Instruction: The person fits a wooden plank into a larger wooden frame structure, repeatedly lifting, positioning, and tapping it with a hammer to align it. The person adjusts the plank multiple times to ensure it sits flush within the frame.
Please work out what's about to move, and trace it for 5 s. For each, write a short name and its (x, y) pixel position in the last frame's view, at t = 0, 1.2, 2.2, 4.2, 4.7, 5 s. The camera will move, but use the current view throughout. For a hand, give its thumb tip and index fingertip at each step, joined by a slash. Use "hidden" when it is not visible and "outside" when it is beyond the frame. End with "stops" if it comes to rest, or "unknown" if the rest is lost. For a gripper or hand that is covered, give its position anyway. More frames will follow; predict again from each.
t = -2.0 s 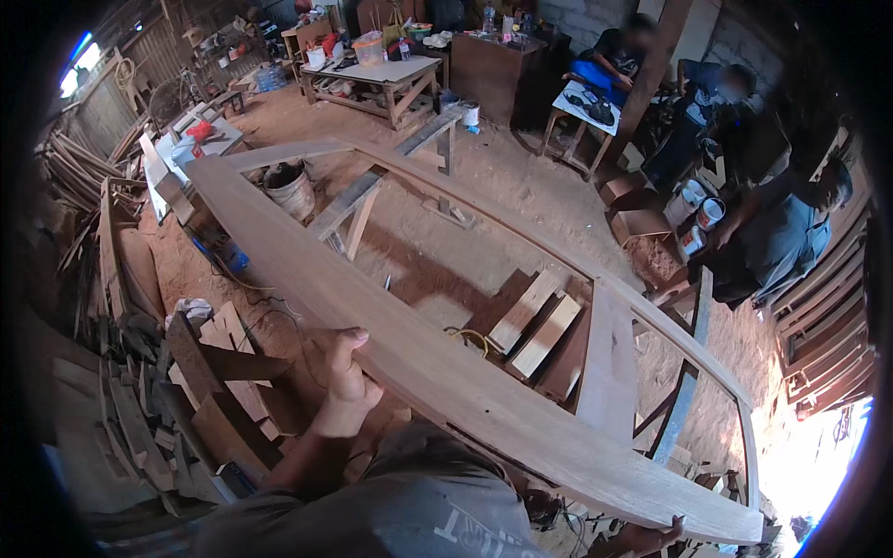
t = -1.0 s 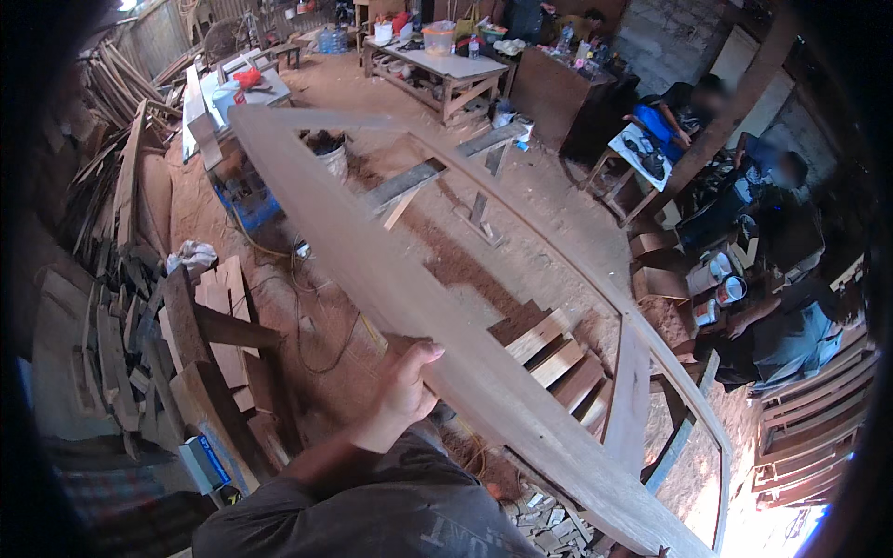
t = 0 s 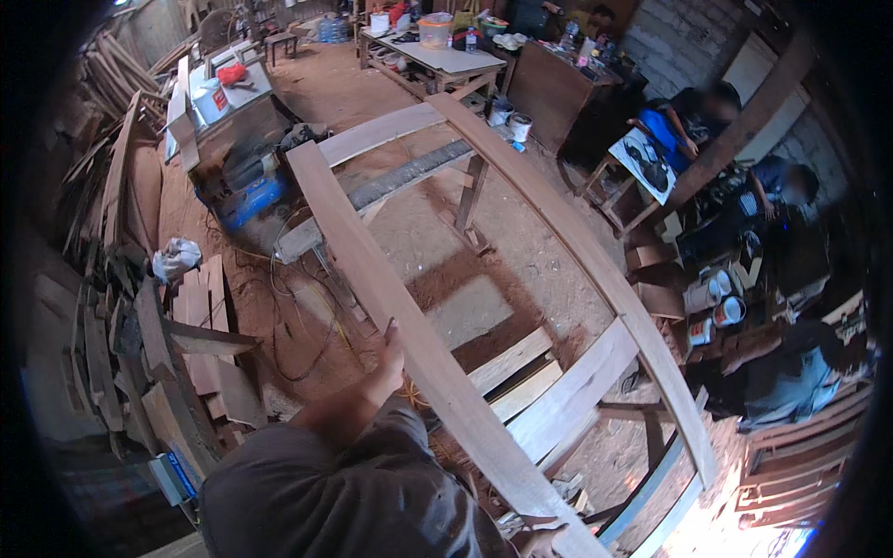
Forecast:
wooden door frame: (509, 314) (493, 313) (497, 314) (434, 243) (425, 229) (450, 247)
left hand: (397, 324)/(407, 324) (431, 384)/(427, 398) (428, 374)/(413, 385) (228, 208)/(233, 211) (262, 190)/(268, 195) (277, 180)/(279, 185)
right hand: (574, 515)/(575, 520) (619, 292)/(631, 293) (618, 304)/(639, 298) (366, 286)/(395, 272) (365, 275)/(393, 262) (372, 298)/(400, 308)

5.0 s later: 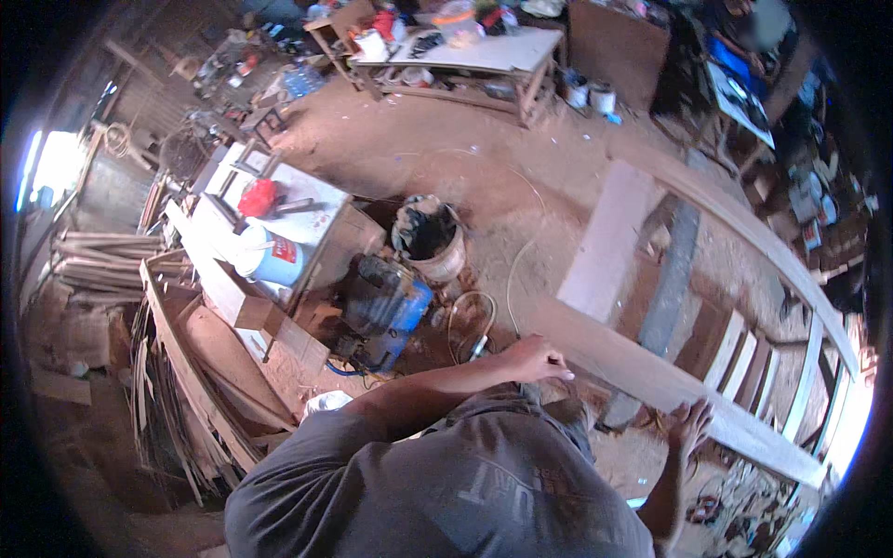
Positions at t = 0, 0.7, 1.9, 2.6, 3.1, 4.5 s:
wooden door frame: (719, 321) (709, 317) (711, 268) (699, 257) (699, 257) (691, 199)
hammer with dark head: (296, 208) (296, 208) (283, 210) (608, 223) (571, 312) (585, 223)
left hand: (569, 372)/(559, 369) (413, 311)/(418, 331) (304, 197)/(302, 202) (552, 275)/(560, 266) (591, 218)/(581, 212) (621, 155)/(604, 140)
right hand: (684, 406)/(704, 399) (628, 368)/(652, 360) (648, 319)/(666, 320) (600, 228)/(601, 227) (557, 330)/(585, 317) (575, 241)/(594, 232)

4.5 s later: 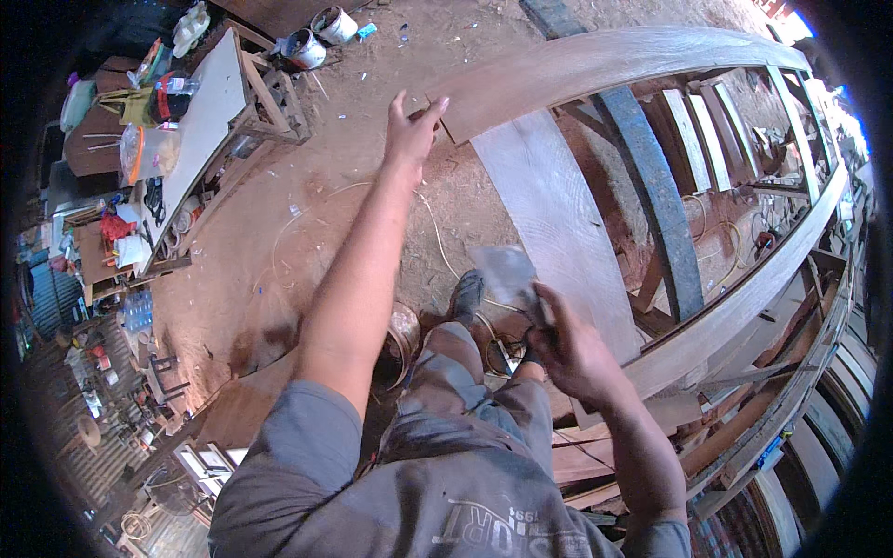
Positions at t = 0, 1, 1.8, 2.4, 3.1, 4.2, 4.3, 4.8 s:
wooden door frame: (677, 160) (660, 144) (696, 214) (687, 220) (681, 219) (740, 210) (744, 209) (747, 194)
hammer with dark head: (522, 293) (453, 184) (636, 456) (627, 447) (644, 435) (649, 439) (650, 440) (662, 440)
left hand: (450, 105)/(401, 99) (459, 107)/(430, 94) (473, 91)/(452, 60) (501, 89)/(481, 59) (498, 89)/(475, 61) (520, 101)/(500, 72) stops
right hand: (539, 341)/(543, 291) (474, 241)/(486, 196) (620, 456)/(604, 451) (613, 432)/(596, 433) (632, 420)/(615, 424) (637, 415)/(621, 418) (635, 413)/(622, 418) (644, 413)/(641, 417)

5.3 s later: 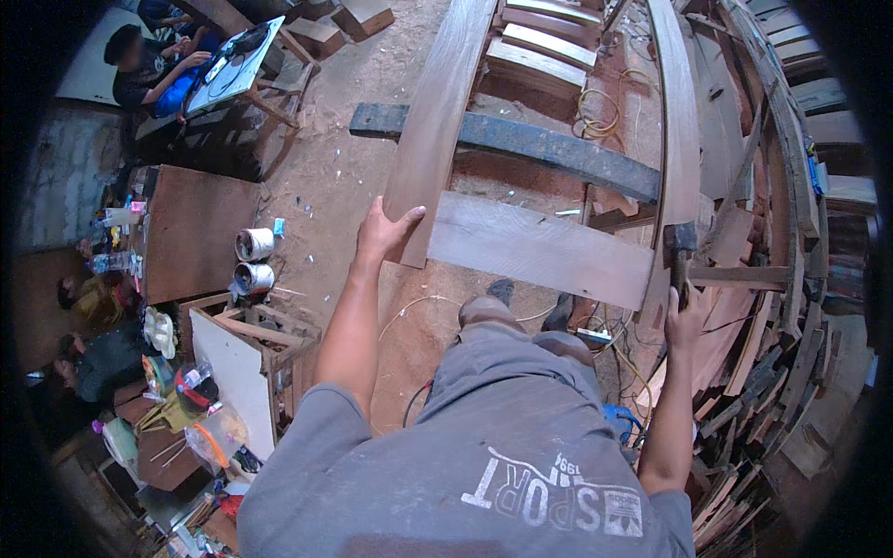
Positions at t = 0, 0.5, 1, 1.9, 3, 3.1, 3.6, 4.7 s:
left hand: (425, 213)/(384, 199) (426, 229)/(386, 203) (422, 230)/(382, 202) (425, 233)/(385, 204) (429, 234)/(386, 206) (428, 234)/(385, 204) (427, 224)/(384, 195) (428, 236)/(402, 206)
right hand: (671, 291)/(690, 279) (651, 320)/(662, 323) (654, 314)/(682, 324) (651, 316)/(669, 318) (653, 316)/(668, 321) (652, 317)/(668, 320) (652, 314)/(670, 317) (649, 319)/(664, 312)

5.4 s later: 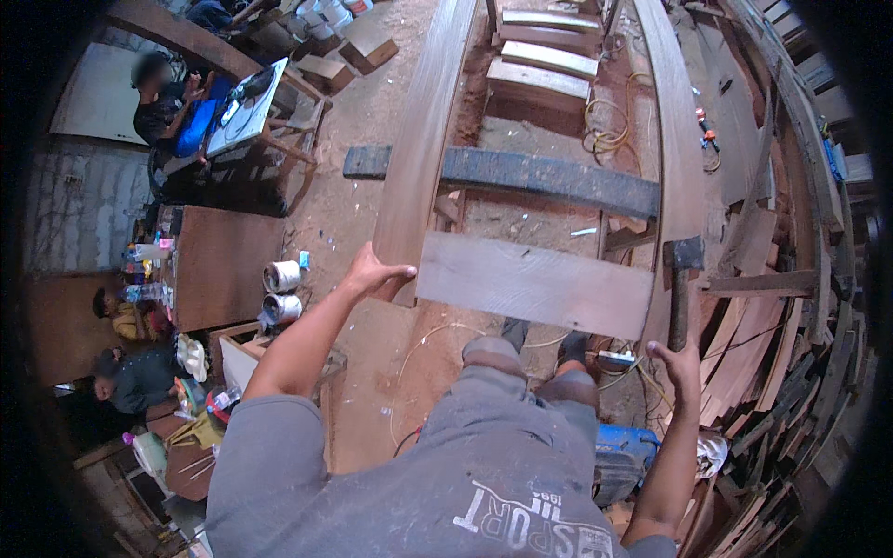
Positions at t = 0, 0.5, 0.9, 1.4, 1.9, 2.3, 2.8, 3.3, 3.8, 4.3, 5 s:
wooden door frame: (551, 119) (553, 100) (558, 98) (563, 100) (584, 107) (585, 113) (577, 101) (570, 80) (556, 77) (553, 84) (552, 73)
hammer with dark head: (681, 282) (679, 280) (678, 276) (680, 275) (685, 331) (629, 499) outside hidden hidden hidden hidden
left hand: (412, 272)/(400, 247) (412, 271)/(392, 243) (414, 267)/(385, 238) (416, 264)/(372, 231) (408, 260)/(386, 238) (446, 230)/(423, 214) (410, 227)/(389, 226) (406, 237)/(382, 220) (402, 234)/(380, 242) (396, 241)/(373, 243) (405, 250)/(373, 231)
right hand: (652, 346)/(671, 334) (650, 346)/(675, 329) (649, 341)/(677, 323) (663, 328)/(690, 320) (663, 376)/(675, 373) (618, 497)/(612, 499) (556, 537)/(546, 542) (679, 332)/(701, 332) (684, 286)/(686, 299) (680, 297)/(693, 306) (659, 307)/(693, 305)

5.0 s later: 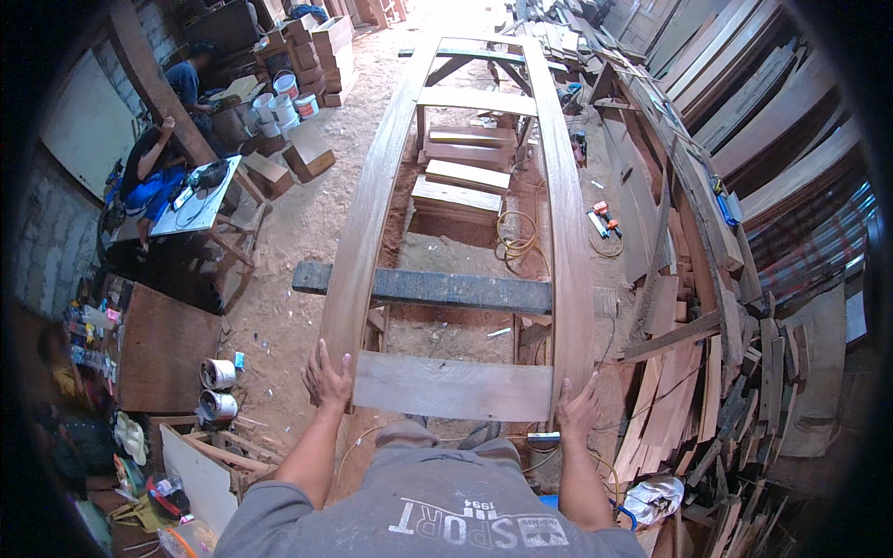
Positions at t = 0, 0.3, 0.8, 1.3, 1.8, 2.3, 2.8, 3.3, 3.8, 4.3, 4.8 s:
left hand: (347, 357)/(319, 340) (349, 357)/(321, 339) (349, 358)/(321, 338) (350, 363)/(322, 344) (350, 363)/(321, 344) (350, 362)/(321, 343) (348, 362)/(321, 343) (349, 364)/(320, 346) (351, 361)/(322, 342) (341, 361)/(313, 348) (315, 368)/(327, 370)

